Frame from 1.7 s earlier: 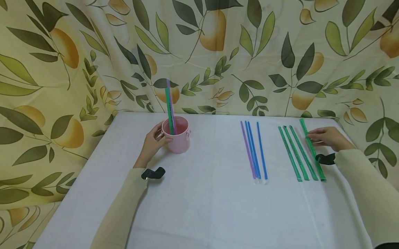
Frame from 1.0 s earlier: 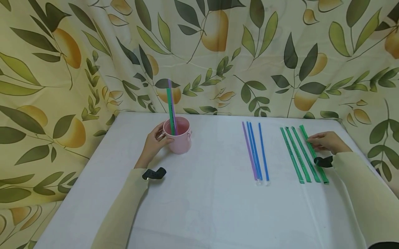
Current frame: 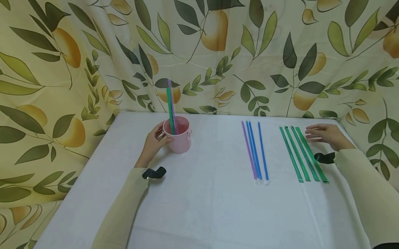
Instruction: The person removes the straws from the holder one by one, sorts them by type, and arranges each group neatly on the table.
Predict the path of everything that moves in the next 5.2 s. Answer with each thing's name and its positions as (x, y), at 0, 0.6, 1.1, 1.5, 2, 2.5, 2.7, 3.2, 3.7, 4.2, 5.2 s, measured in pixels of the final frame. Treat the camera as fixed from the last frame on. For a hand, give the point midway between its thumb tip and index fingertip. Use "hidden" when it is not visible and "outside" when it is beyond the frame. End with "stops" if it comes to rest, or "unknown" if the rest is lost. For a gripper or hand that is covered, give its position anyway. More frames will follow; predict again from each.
thin purple wrapped straw: (174, 112) (174, 112) (174, 112) (174, 112) (174, 112) (174, 112) (174, 112) (174, 112) (173, 113) (176, 107) (184, 89)
right hand: (312, 129) (300, 108) (268, 99) (238, 98) (215, 94) (196, 95) (190, 98) (181, 106) (179, 110) (181, 105) (189, 91)

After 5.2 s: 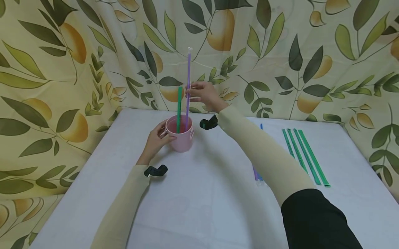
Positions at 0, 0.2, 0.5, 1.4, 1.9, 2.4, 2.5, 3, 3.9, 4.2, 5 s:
thin purple wrapped straw: (188, 88) (192, 82) (200, 73) (234, 102) (245, 125) (248, 139) (249, 140) (249, 146) (246, 149) (244, 152) (244, 152)
right hand: (194, 90) (197, 83) (204, 71) (238, 99) (250, 119) (254, 131) (254, 132) (254, 136) (252, 138) (252, 139) (250, 126)

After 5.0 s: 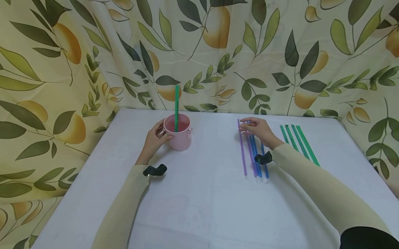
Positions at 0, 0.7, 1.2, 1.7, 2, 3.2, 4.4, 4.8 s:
wide green wrapped straw: (176, 112) (176, 112) (176, 112) (176, 112) (176, 112) (172, 113) (176, 89) (183, 89)
right hand: (248, 123) (223, 106) (205, 101) (191, 101) (185, 103) (177, 107) (181, 78) (188, 78)

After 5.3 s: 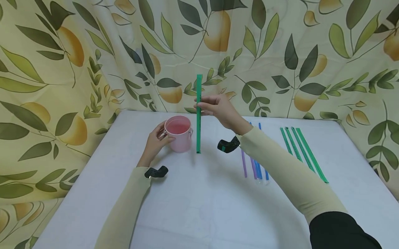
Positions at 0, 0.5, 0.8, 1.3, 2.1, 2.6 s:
wide green wrapped straw: (199, 114) (224, 129) (245, 132) (289, 135) (319, 142) (322, 146)
right hand: (203, 103) (229, 115) (249, 118) (293, 121) (322, 127) (324, 131)

